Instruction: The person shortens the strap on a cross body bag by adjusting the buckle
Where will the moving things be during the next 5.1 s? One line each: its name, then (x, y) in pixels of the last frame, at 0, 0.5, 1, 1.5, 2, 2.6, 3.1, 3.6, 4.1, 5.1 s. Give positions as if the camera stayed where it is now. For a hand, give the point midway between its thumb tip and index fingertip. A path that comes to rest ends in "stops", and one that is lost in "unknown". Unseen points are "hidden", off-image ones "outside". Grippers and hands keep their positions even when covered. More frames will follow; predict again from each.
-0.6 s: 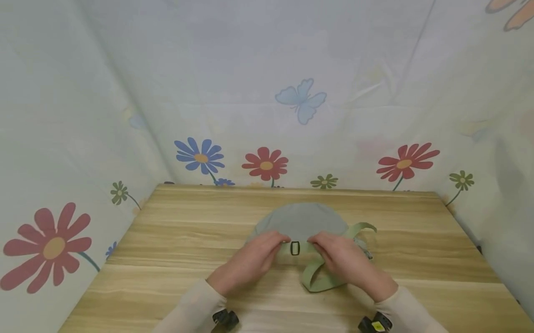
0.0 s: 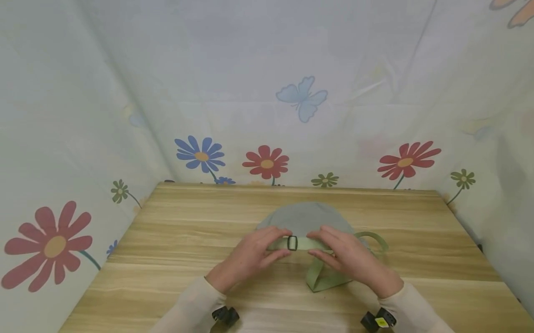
grey-green cross body bag with light green strap: (304, 227) (306, 226) (308, 224) (308, 225) (309, 225) (311, 224) stops

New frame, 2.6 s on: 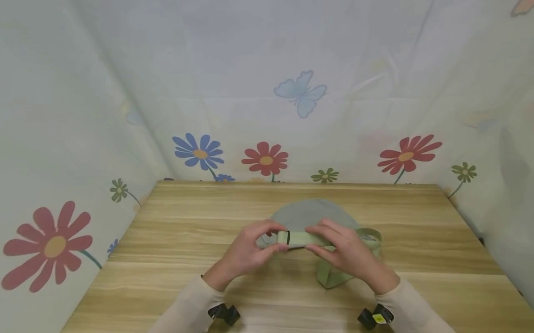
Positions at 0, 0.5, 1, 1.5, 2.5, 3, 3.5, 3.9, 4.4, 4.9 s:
left hand: (283, 238) (283, 239) (287, 242) (282, 239) (285, 242) (281, 237) (284, 244) (286, 244) (284, 247) (274, 246)
right hand: (299, 237) (297, 240) (291, 242) (304, 240) (294, 241) (298, 241) (296, 240) (285, 242) (287, 245) (294, 243)

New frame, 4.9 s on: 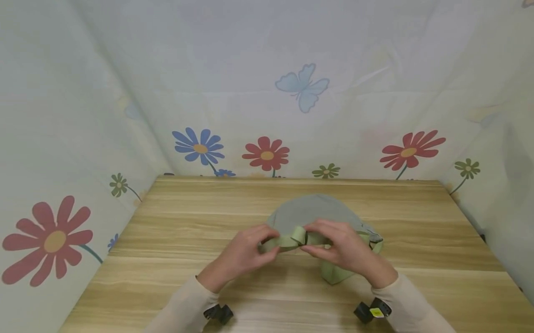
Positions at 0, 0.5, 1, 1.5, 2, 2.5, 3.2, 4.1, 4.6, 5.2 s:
left hand: (274, 242) (253, 241) (246, 242) (288, 242) (281, 239) stops

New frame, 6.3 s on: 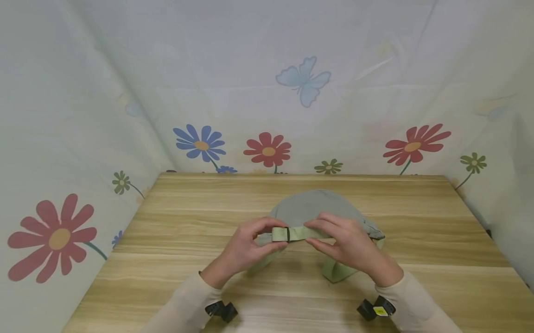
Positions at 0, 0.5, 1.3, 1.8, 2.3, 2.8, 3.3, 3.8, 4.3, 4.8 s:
right hand: (298, 233) (295, 233) (289, 236) (293, 234) (292, 236) (288, 238) (298, 235) (290, 240) (291, 237) (284, 239)

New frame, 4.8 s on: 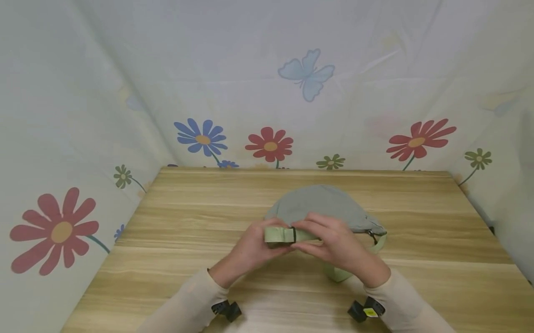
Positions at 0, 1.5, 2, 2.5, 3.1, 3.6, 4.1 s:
left hand: (288, 239) (246, 242) (246, 240) (288, 234) stops
right hand: (286, 235) (298, 234) (297, 232) (291, 232) (299, 233) (294, 234) (290, 234)

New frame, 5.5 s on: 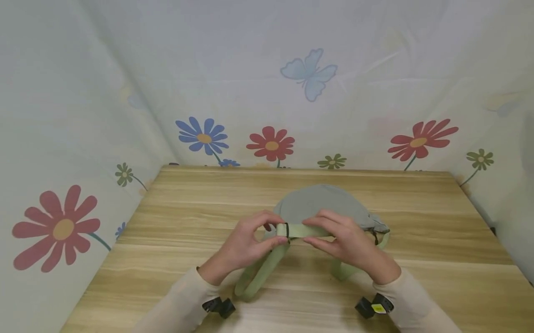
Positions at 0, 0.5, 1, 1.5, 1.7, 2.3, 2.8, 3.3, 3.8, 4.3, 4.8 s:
left hand: (281, 232) (283, 233) (278, 228) (279, 231) (282, 233) (286, 230) (289, 237) (287, 240) (289, 241) (277, 241) (260, 242)
right hand: (296, 232) (292, 234) (304, 228) (300, 230) (297, 232) (294, 233) (292, 232) (286, 238) (289, 238) (297, 234) (303, 231)

